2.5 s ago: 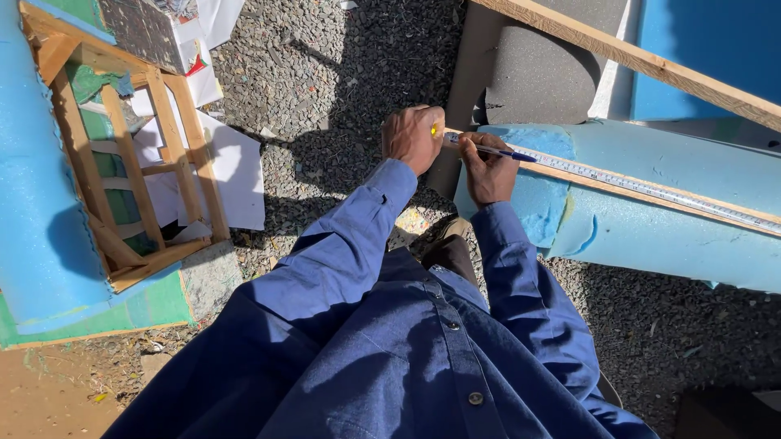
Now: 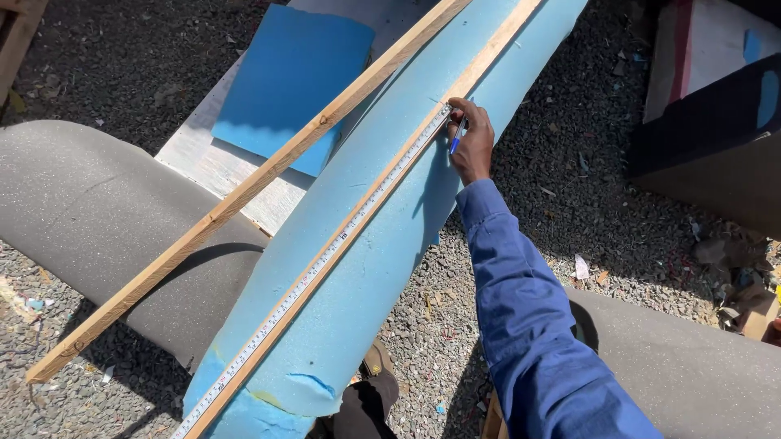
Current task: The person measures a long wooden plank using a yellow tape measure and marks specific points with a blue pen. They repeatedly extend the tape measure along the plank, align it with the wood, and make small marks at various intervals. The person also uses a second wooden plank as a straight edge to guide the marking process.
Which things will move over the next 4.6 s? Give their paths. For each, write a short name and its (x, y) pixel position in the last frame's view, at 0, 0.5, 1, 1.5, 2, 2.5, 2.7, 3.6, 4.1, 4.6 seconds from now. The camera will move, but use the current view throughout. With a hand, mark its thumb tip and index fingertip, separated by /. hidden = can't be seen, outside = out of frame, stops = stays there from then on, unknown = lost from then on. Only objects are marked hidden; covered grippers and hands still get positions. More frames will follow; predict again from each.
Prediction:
yellow tape measure: (315, 271) (314, 272) (295, 300) outside outside outside outside outside outside outside
blue ballpoint pen: (458, 137) (459, 133) (471, 147) outside outside outside outside outside outside outside
long wooden plank: (384, 191) (385, 190) (369, 216) (307, 295) (217, 408) (188, 435) (192, 431) (195, 428) outside outside
right hand: (454, 124)/(451, 100) (458, 125)/(452, 101) (456, 126)/(471, 103) outside outside outside outside outside outside outside

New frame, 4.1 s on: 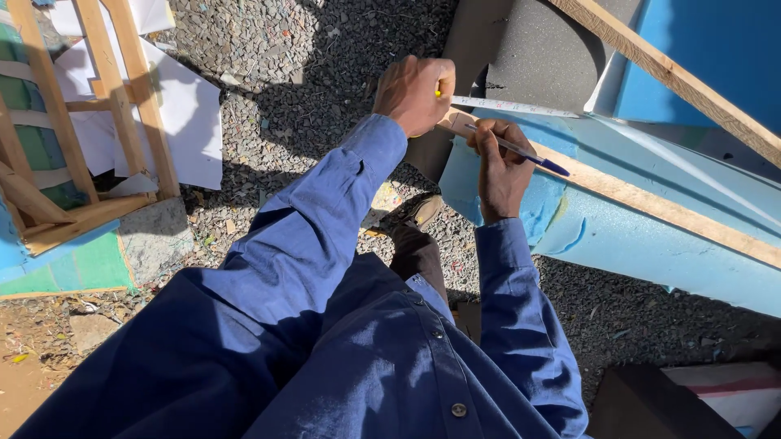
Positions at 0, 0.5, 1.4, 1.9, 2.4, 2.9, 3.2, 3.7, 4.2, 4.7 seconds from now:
yellow tape measure: (438, 91) (377, 127) (410, 169) stops
blue ballpoint pen: (522, 151) (532, 154) (516, 134) (520, 131) (521, 130) (518, 132) (518, 133) (528, 132) (516, 130) (518, 129)
left hand: (433, 94)/(440, 100) (411, 91)/(406, 106) (438, 109)/(428, 127) stops
right hand: (481, 128)/(473, 130) (494, 125)/(486, 121) (477, 113)/(468, 115) (473, 116)/(463, 115) (471, 118)/(462, 118) (471, 120)/(461, 119) (470, 123)/(461, 121) (474, 114)/(466, 122) (474, 105)/(467, 117) (471, 115)/(463, 127)

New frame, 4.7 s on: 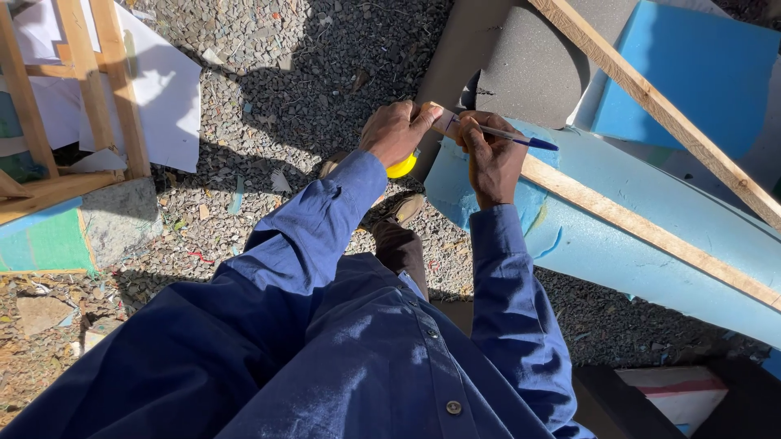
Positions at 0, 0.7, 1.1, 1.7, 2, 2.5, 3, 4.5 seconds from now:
yellow tape measure: (402, 165) (382, 183) (462, 259) (526, 323) (568, 358) (577, 296) (633, 268) (630, 294)
blue ballpoint pen: (510, 134) (536, 253) (524, 297) (580, 361) (648, 413) (694, 416) (773, 350) (740, 341)
long wooden plank: (610, 210) (622, 203) (622, 203) (622, 203) (622, 203) (622, 203) (622, 203) (613, 267)
left hand: (432, 105)/(419, 124) (411, 124)/(414, 139) (552, 231)/(524, 187) (600, 348)/(587, 303) (616, 359)/(587, 357) (627, 281)/(605, 282) (685, 236)/(640, 250) (675, 262)/(613, 260)
right hand: (465, 117)/(457, 128) (529, 201)/(520, 191) (516, 253)/(527, 235) (575, 322)/(579, 318) (652, 372)/(655, 373) (714, 388)/(707, 377) (778, 336)/outside (739, 340)/(734, 324)

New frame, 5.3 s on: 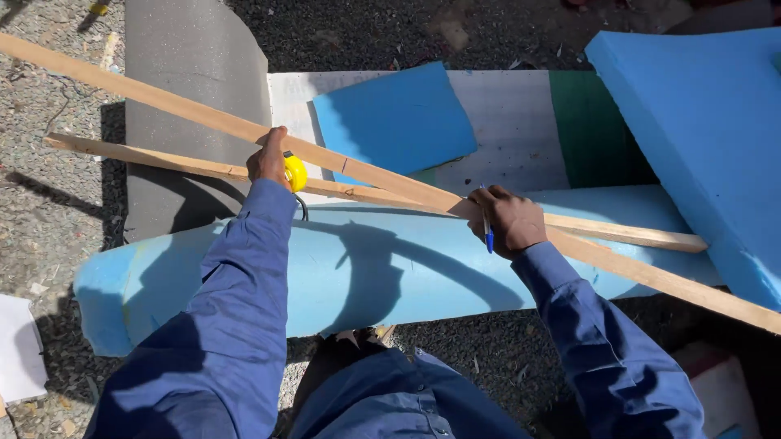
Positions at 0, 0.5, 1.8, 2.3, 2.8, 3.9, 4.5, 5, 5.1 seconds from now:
yellow tape measure: (294, 172) (328, 200) (347, 251) (305, 239) (290, 263) (290, 331) (274, 306) (278, 316) (285, 319)
blue ballpoint pen: (487, 227) (495, 141) (471, 229) (459, 282) (463, 266) (457, 281) (460, 286) (446, 285) (447, 291)
long wooden plank: (378, 177) (462, 117) (454, 118) stops
long wooden plank with knots: (366, 194) (366, 194) (424, 218) (398, 251) (364, 244) (399, 274) (396, 271) stops
left hand: (285, 125)/(270, 152) (335, 155)/(333, 163) (353, 209)/(342, 219) (303, 203)/(298, 216) (293, 223)/(289, 229) (293, 290)/(284, 285) (274, 271)/(269, 277) (278, 278)/(264, 296) (280, 276)/(263, 297)
right hand: (476, 217)/(474, 203) (499, 129)/(488, 121) (465, 220)/(460, 214) (454, 276)/(448, 256) (469, 259)/(457, 241) (461, 272)/(455, 262) (468, 276)/(460, 261) (443, 281)/(445, 261) (433, 281)/(442, 259)

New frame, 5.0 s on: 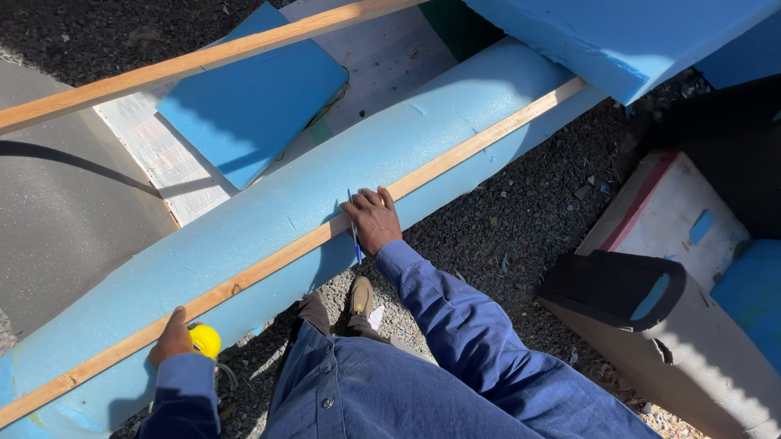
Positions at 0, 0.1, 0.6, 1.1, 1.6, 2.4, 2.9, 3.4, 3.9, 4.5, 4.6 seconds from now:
yellow tape measure: (205, 341) (212, 341) (309, 306) (326, 312) (306, 316) (268, 324) (266, 322) (257, 325) (256, 324) (219, 305) (214, 307)
blue ballpoint pen: (354, 229) (347, 236) (337, 253) (403, 234) (531, 170) (510, 150) (516, 143) (503, 142) (502, 145) (405, 249) (388, 255)
long wooden plank with knots: (311, 240) (307, 243) (329, 229) (329, 229) (329, 229) (329, 229) (329, 229) (329, 229) (329, 229) (253, 271) (247, 277)
left hand: (181, 308)/(182, 331) (179, 306)/(178, 332) (316, 251)/(303, 220) (372, 275)/(351, 258) (325, 285)/(328, 298) (283, 295)/(285, 291) (283, 289)/(281, 299) (271, 291)/(271, 301) (265, 290)/(268, 289) (226, 287)/(217, 287) (223, 290)/(213, 291)
right hand: (349, 227)/(341, 207) (326, 234)/(327, 208) (321, 272)/(314, 267) (377, 250)/(384, 252) (512, 161)/(500, 162) (493, 154)/(488, 157) (501, 145)/(499, 148) (488, 143)/(481, 151) (486, 148)/(479, 157) (407, 234)/(384, 252) (376, 245)/(365, 261)

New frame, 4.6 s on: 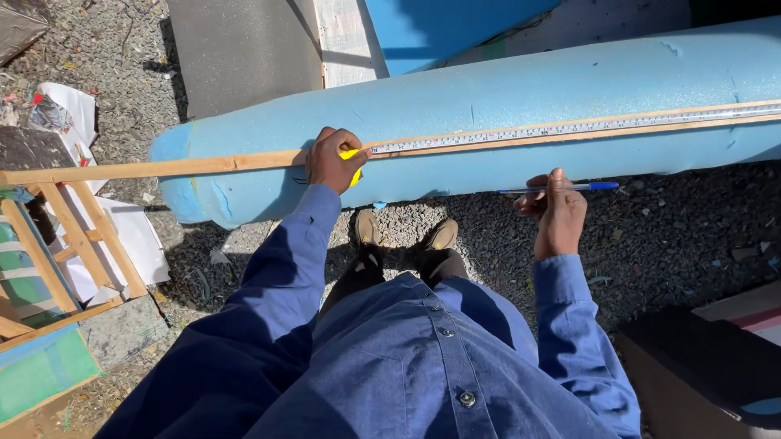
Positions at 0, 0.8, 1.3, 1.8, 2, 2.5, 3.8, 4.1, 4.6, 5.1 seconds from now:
yellow tape measure: (351, 166) (340, 154) (344, 153) (353, 157) (386, 172) (392, 225) (289, 212) (281, 212) (217, 183) (342, 243)
blue ballpoint pen: (561, 188) (425, 172) (432, 172) (452, 206) (489, 191) (587, 189) (368, 162) (361, 190) (326, 160) (337, 78)
long wooden plank with knots: (390, 152) (366, 154) (365, 155) (368, 155) (327, 156) (327, 156) (328, 159) (337, 184) (250, 153) (265, 132)
left hand: (365, 155)/(358, 150) (353, 152)/(341, 149) (357, 154)/(342, 151) (365, 158)/(357, 154) (395, 175)/(392, 177) (412, 196)/(410, 205) (267, 167)/(283, 188) (253, 169)/(278, 182) (178, 132)/(196, 137) (364, 213)/(338, 176)
right hand: (555, 171)/(528, 185) (397, 160)/(398, 156) (406, 161)/(406, 155) (434, 175)/(435, 169) (477, 158)/(478, 157) (573, 156)/(563, 155) (369, 161)/(362, 150) (355, 186)/(350, 179) (293, 182)/(301, 158) (264, 82)/(291, 58)

